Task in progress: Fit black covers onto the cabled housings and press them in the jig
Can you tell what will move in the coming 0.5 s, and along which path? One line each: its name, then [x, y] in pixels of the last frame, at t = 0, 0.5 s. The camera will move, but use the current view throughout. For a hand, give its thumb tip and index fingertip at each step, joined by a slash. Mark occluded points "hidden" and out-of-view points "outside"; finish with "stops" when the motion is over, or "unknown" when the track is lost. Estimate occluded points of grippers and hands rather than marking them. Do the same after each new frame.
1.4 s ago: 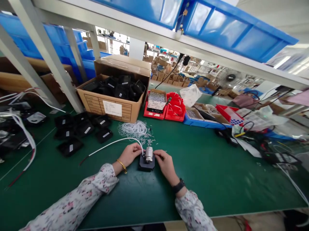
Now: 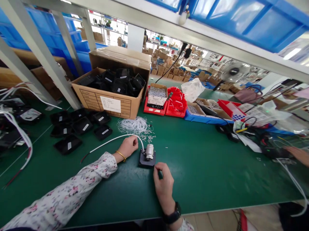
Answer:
left hand: [136, 143]/[138, 145] [148, 141]/[146, 143]

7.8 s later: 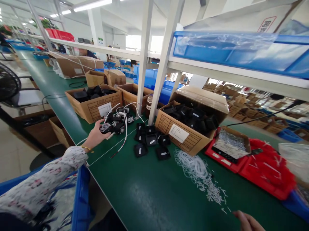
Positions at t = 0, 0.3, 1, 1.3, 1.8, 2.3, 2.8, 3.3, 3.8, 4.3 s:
black housing with white cable and metal fitting: [105, 128] [138, 160] [177, 189] [179, 184] [179, 181] [179, 179] [180, 179] [181, 184] [183, 194] [181, 192]
thin white gasket ring: hidden hidden hidden hidden [198, 164] [213, 154] [218, 212] outside [233, 212] [185, 191]
left hand: [111, 133]/[105, 121] [136, 168]/[148, 148] [177, 206]/[180, 175] [180, 197]/[181, 174] [179, 191]/[180, 170] [180, 190]/[180, 169] [182, 191]/[180, 170] [183, 198]/[182, 174] [183, 214]/[186, 183] [182, 212]/[184, 179]

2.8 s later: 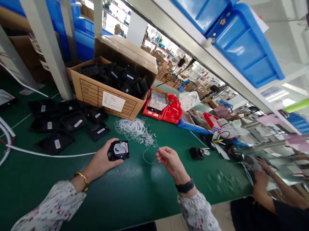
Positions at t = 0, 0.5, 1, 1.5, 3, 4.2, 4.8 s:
black housing with white cable and metal fitting: [119, 150] [120, 154] [123, 162] [121, 162] [120, 160] [123, 163] [123, 158]
thin white gasket ring: [150, 155] [150, 166] [157, 156] [122, 161] [121, 158] hidden hidden
left hand: [122, 159]/[119, 141] [124, 165]/[121, 144] [124, 178]/[124, 151] [123, 177]/[123, 148] [122, 175]/[115, 140] [119, 157]/[120, 148] [117, 166]/[120, 143]
right hand: [160, 149]/[159, 152] [154, 162]/[155, 162] [160, 152]/[161, 156] [129, 158]/[129, 160] [121, 147]/[121, 150] [131, 152]/[127, 154] [131, 165]/[133, 147]

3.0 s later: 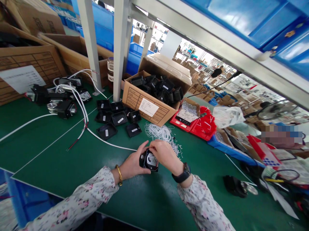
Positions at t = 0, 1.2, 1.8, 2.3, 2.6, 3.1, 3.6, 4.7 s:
black housing with white cable and metal fitting: [150, 160] [151, 163] [151, 158] [152, 155] [152, 157] [152, 156] [151, 158] [142, 162]
black plastic cover: [133, 130] [133, 130] [133, 130] [133, 130] [133, 130] [178, 170] [174, 178] [146, 163]
left hand: [151, 174]/[148, 141] [151, 156]/[152, 148] [147, 164]/[150, 144] [149, 163]/[151, 143] [149, 166]/[151, 146] [150, 163]/[152, 144] [151, 171]/[151, 147] [148, 167]/[149, 157]
right hand: [152, 148]/[151, 151] [159, 155]/[155, 157] [160, 167]/[161, 151] [158, 165]/[159, 149] [141, 136]/[138, 133] [188, 172]/[181, 170] [174, 186]/[178, 167] [143, 176]/[149, 161]

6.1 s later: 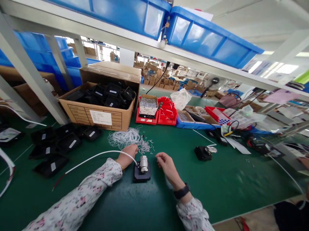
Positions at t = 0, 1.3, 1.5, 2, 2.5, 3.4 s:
left hand: [137, 152]/[138, 152] [135, 163]/[139, 160] [130, 160]/[132, 156] [133, 155]/[135, 155] [137, 149]/[136, 150] [137, 183]/[137, 185]
right hand: [158, 157]/[157, 158] [153, 154]/[153, 154] [155, 154]/[154, 155] [154, 176]/[154, 176] [155, 180]/[154, 180] [155, 182]/[153, 177]

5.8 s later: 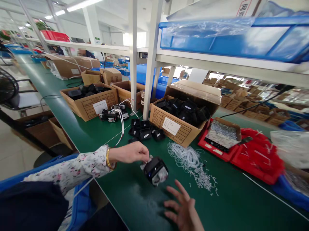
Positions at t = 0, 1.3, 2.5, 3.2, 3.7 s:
black housing with white cable and metal fitting: [155, 171] [166, 174] [168, 173] [179, 183] [175, 178]
thin white gasket ring: hidden hidden [217, 230] outside outside
left hand: [148, 161]/[144, 165] [164, 184]/[168, 161] [168, 182]/[170, 161] [177, 197]/[180, 171] [176, 192]/[177, 166]
right hand: [191, 197]/[173, 181] [208, 149]/[209, 153] outside outside outside

